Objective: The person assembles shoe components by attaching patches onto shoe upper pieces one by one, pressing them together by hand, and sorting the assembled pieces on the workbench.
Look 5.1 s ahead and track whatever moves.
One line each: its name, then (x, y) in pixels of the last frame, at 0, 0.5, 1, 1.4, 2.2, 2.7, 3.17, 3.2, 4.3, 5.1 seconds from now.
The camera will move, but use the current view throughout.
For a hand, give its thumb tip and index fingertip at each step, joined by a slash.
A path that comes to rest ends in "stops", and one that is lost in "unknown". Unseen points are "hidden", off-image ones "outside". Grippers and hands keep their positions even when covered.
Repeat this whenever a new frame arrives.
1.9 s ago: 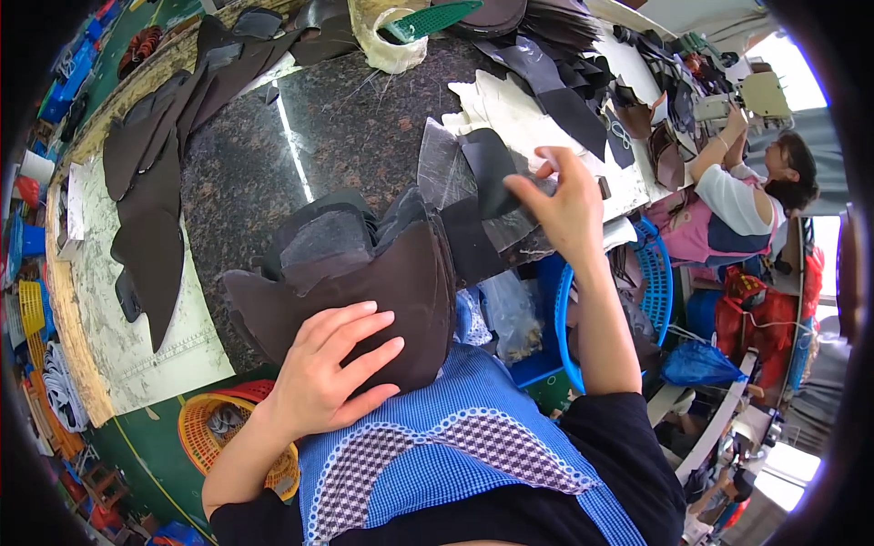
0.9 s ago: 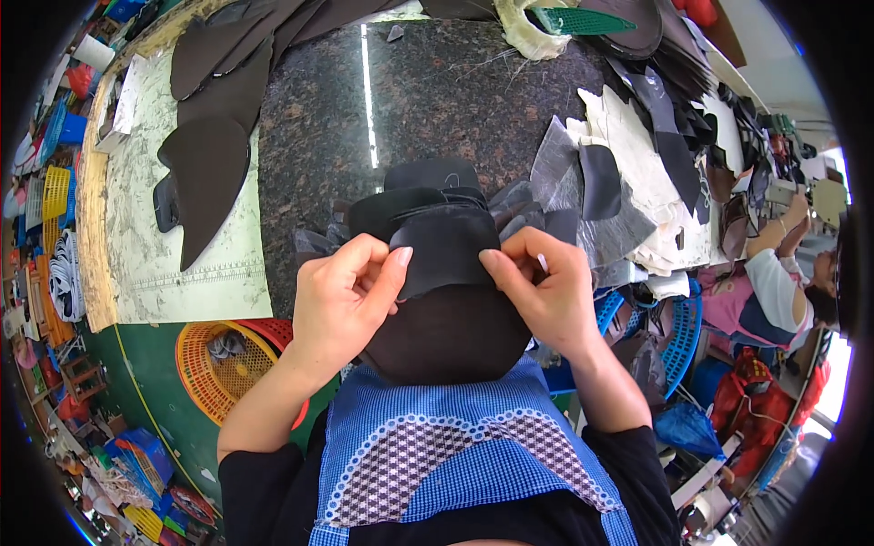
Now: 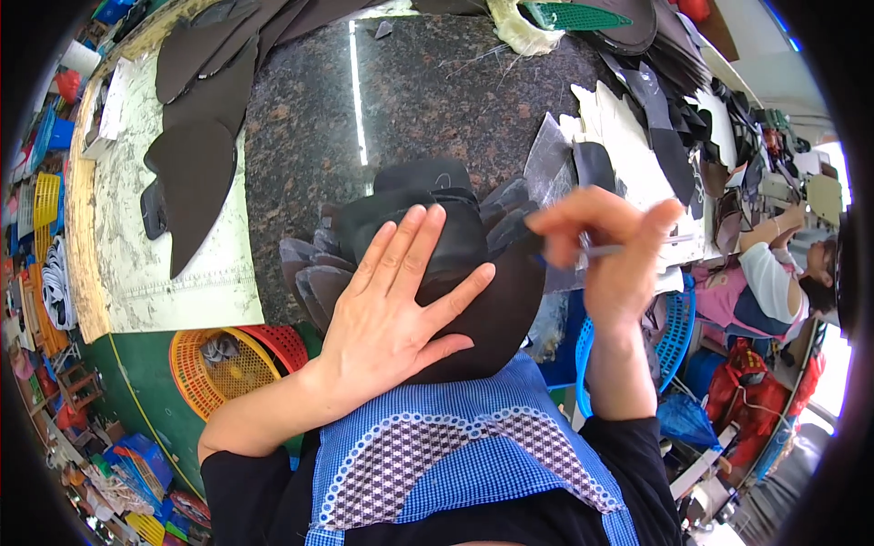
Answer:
black tongue patch: (453, 243) (427, 257) (427, 257) hidden hidden hidden hidden hidden hidden hidden
black tongue patch: (553, 237) (553, 237) (553, 237) (547, 250) (449, 366) (434, 265) (432, 247) (431, 248) (429, 250) hidden
brown shoe vamp: (191, 184) (191, 184) (179, 151) (441, 308) (475, 347) (475, 347) (475, 347) (475, 347) (475, 347) hidden
brown shoe vamp: (212, 98) (212, 98) (212, 98) (212, 98) (212, 98) (212, 98) (212, 98) (212, 98) (200, 123) (461, 322)
silver marking pen: (598, 251) (563, 215) (574, 260) (579, 282) (557, 278) (541, 275) (528, 264) (550, 262) hidden (601, 165)
left hand: (459, 341)/(488, 267) (418, 263)/(407, 216) (181, 205)/(177, 173) (404, 399)/(426, 364) (409, 365)/(429, 357) (396, 265)/(373, 286) (446, 333)/(472, 275) (445, 336)/(472, 272) (169, 99)/(170, 84) (436, 427)/(473, 387)
right hand: (658, 203)/(545, 230) (618, 184)/(541, 201) (633, 262)/(624, 254) (561, 268)/(578, 267) (490, 383)/(495, 348) (476, 275)/(486, 288) (490, 256)/(513, 255) (511, 244)/(529, 246) (678, 210)/(651, 209) (595, 164)/(601, 163)

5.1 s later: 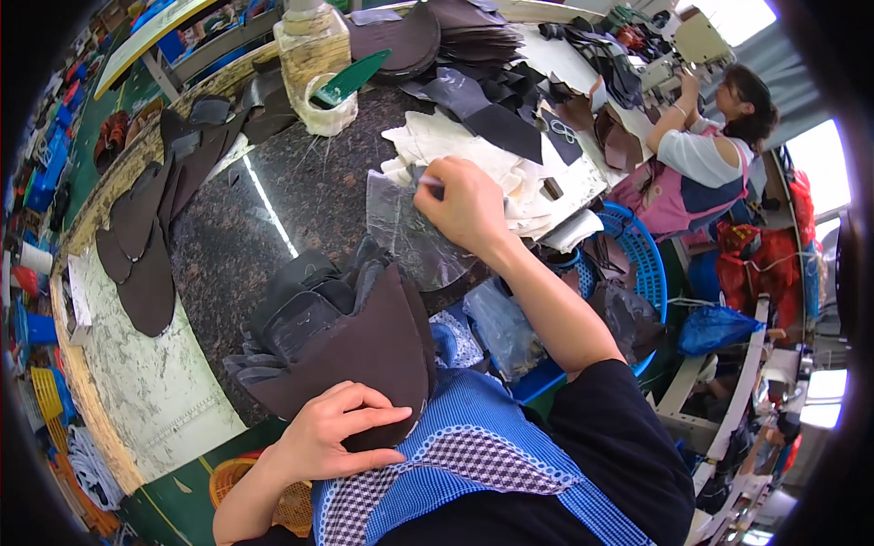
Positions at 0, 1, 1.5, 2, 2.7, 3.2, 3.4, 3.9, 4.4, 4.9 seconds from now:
stack of brown shoe vamps: (321, 328) (321, 328) (321, 328) (321, 328) (321, 328) (339, 355) (337, 355) (374, 268) outside (396, 30)
black tongue patch: (423, 179) (320, 335) (323, 323) (327, 308) (334, 309) (317, 305) (298, 315) (344, 206) hidden hidden
brown shoe vamp: (358, 366) (310, 392) (310, 392) (310, 392) (310, 392) (337, 383) (339, 382) (389, 303) outside (398, 18)
silver marking pen: (432, 182) (389, 296) (394, 296) (410, 281) (397, 262) (416, 199) stops
left hand: (394, 457)/(403, 413) (288, 348)/(285, 359) (283, 331)/(284, 347) (360, 371)/(325, 314) (372, 377)/(355, 321) (318, 429)/(280, 392) (326, 412)/(280, 380) (340, 345)/(253, 291) (345, 208)/(343, 195) (425, 115)/(456, 90)
right hand: (424, 185)/(429, 181) (343, 316)/(359, 317) (342, 309)/(362, 317) (359, 269)/(373, 268) (315, 256)/(332, 268) (440, 315)/(427, 292) (383, 350)/(379, 310) (446, 272)/(427, 243) outside (441, 27)/(455, 28)

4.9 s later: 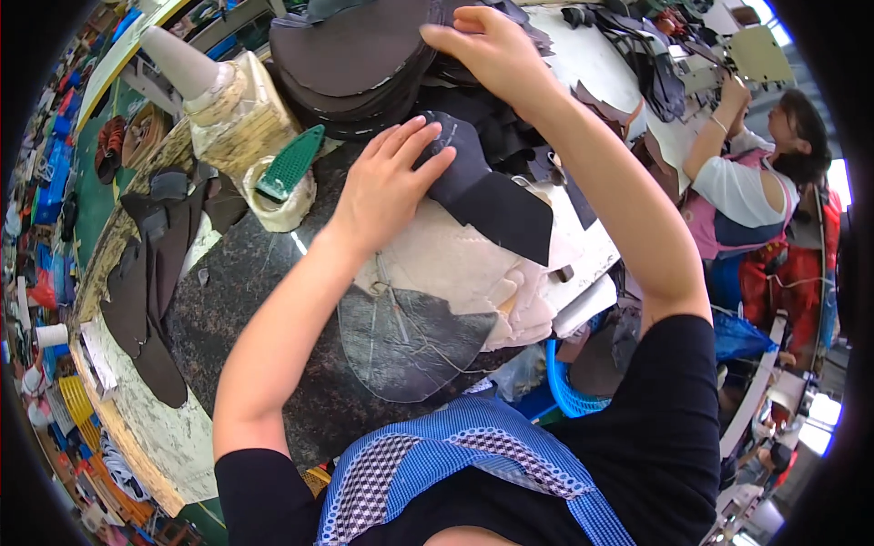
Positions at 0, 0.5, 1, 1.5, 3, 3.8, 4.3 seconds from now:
bunch of black fabric patches: (453, 153) (467, 102) (390, 308) (451, 260) stops
bunch of black fabric patches: (508, 218) (622, 180) hidden hidden hidden hidden hidden
bunch of curled black patches: (492, 123) (492, 123) (492, 123) (504, 93) (519, 248) stops
plastic templates on a ring: hidden hidden (463, 167) (463, 167) (361, 72) (471, 135) (436, 126)
stack of gray shoe uppers: hidden hidden hidden hidden hidden (706, 241) (697, 299)
left hand: (414, 180)/(453, 148) (436, 85)/(432, 99) (383, 322)/(382, 286) (422, 210)/(430, 148) (261, 30)/(297, 27) (552, 179)/(562, 151) (687, 427)/(691, 389)
right hand: (431, 48)/(457, 36) (625, 157)/(604, 146) (483, 160)/(464, 115) (550, 118)/(526, 86) (582, 322)/(575, 297) (784, 231)/(782, 203) (769, 311)/(757, 268)

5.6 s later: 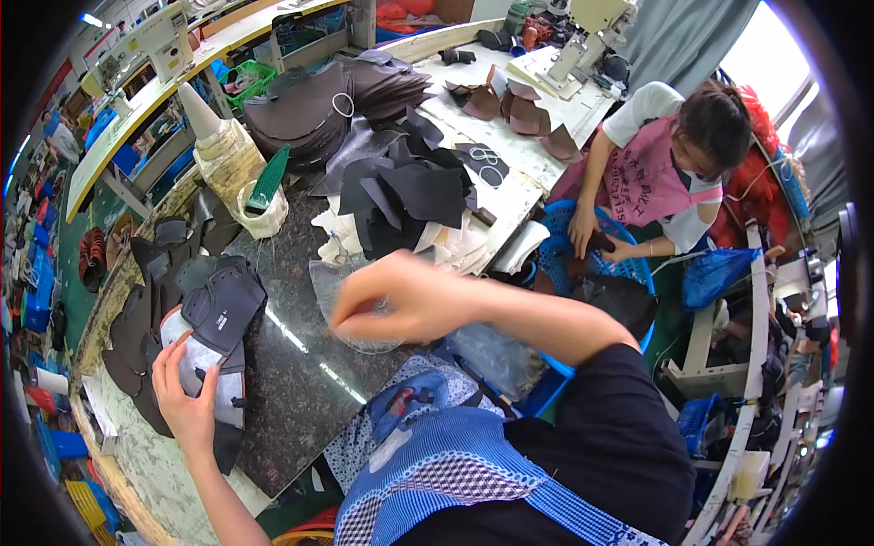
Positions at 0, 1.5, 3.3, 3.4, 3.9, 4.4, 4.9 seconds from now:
stack of gray shoe uppers: (212, 334) (196, 367) stops
gray shoe upper with orange trim: hidden (318, 405) (321, 418) (321, 416) (321, 415) (322, 418) (383, 429)
gray shoe upper with orange trim: hidden hidden (240, 401) (240, 401) (240, 401) (240, 401) (228, 386)
black heel patch: hidden (501, 97) (328, 396) (329, 398) (330, 405) (324, 414) (384, 428)
left hand: (206, 376)/(178, 348) (308, 433)/(309, 423) (325, 438)/(321, 417) (328, 438)/(322, 417) (343, 443)/(331, 421) (325, 454)/(321, 443) (243, 413)/(234, 396)
right hand: (346, 319)/(338, 311) (508, 102)/(516, 85) (363, 397)/(340, 396) (363, 400)/(341, 396) (368, 414)/(338, 407) (356, 429)/(344, 425) (418, 443)/(415, 434)

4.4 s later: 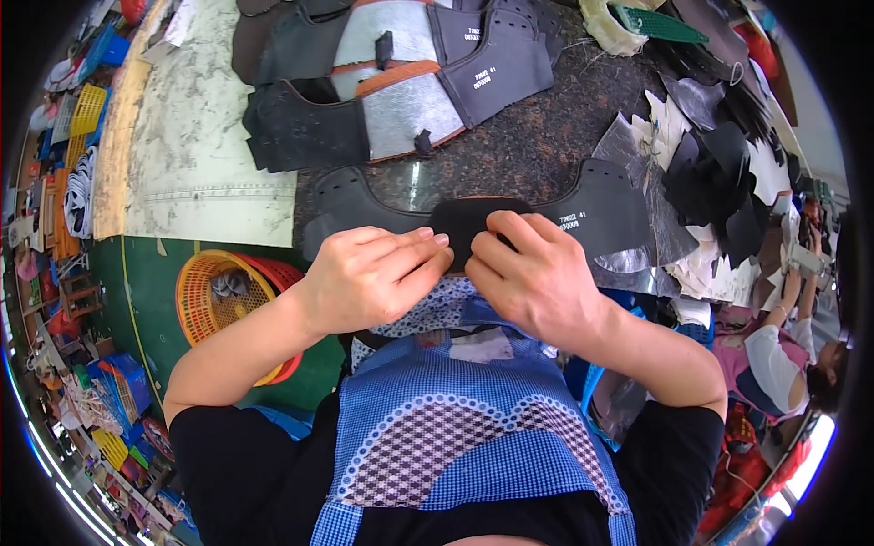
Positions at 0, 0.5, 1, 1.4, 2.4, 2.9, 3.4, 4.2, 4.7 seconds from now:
gray shoe upper with orange trim: (475, 235) (472, 291) (487, 299) (487, 299) (487, 299) (487, 299) (487, 299) hidden hidden
gray shoe upper with orange trim: (407, 116) (398, 89) (436, 214) (463, 192) (463, 192) (463, 192) (463, 192) (453, 241) (460, 279)
black heel patch: (471, 229) (469, 289) (483, 297) (483, 297) (483, 297) (483, 297) (483, 297) hidden hidden
black heel patch: hidden hidden (712, 162) (697, 138) (461, 270) (494, 215) (507, 195) (457, 237) (459, 275)
left hand: (425, 266)/(438, 254) (392, 131)/(422, 105) (429, 256)/(450, 243) (627, 276)/(635, 160) (361, 321)/(365, 321) (446, 273)/(459, 243) (443, 244)/(479, 221) (429, 267)/(447, 246) (386, 206)/(391, 175)
right hand: (491, 283)/(488, 268) (479, 335)/(487, 325) (745, 210)/(753, 211) (779, 196)/(774, 192) (483, 323)/(486, 306) (525, 269)/(523, 251) (556, 260)/(553, 237) (484, 286)/(476, 246) (482, 334)/(484, 323)

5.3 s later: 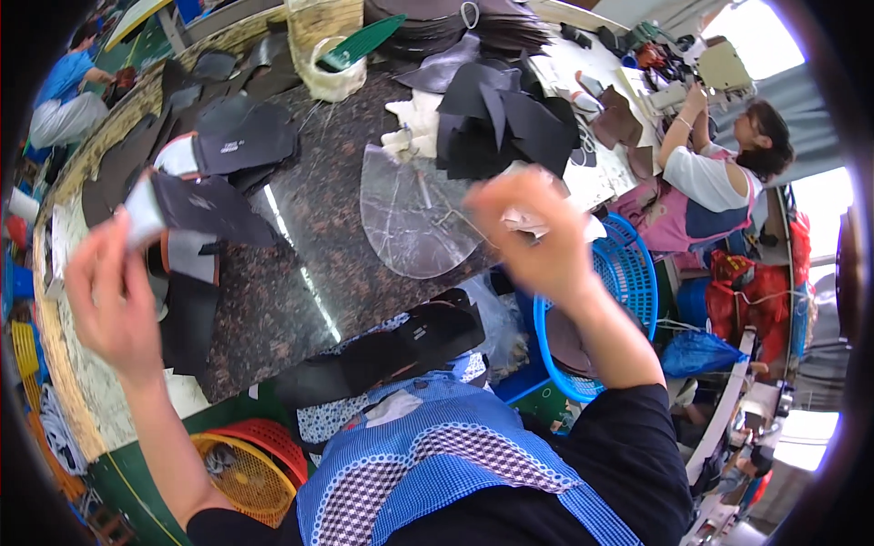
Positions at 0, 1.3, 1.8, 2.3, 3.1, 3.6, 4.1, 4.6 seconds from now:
bunch of curled black patches: (505, 126) (492, 126) (490, 111) (474, 120) (446, 137) stops
gray shoe upper with orange trim: (157, 212) (229, 300) (298, 331) (298, 331) (298, 331) (307, 341) (311, 337) (317, 329)
black heel patch: hidden (484, 120) (412, 170) (427, 128) (303, 317) (314, 320) stops
left hand: (142, 250)/(136, 230) (226, 349)/(215, 342) (472, 288)/(473, 213) (417, 181)/(379, 133) (264, 358)/(294, 333) (283, 360)/(306, 337) (299, 373)/(302, 342) (307, 373)/(301, 343)
right hand: (483, 227)/(482, 205) (499, 86)/(495, 78) (448, 163)/(449, 155) (453, 88)/(442, 98) (351, 339)/(337, 330) (352, 353)/(336, 339) (356, 352)/(331, 333) (354, 355)/(344, 339)

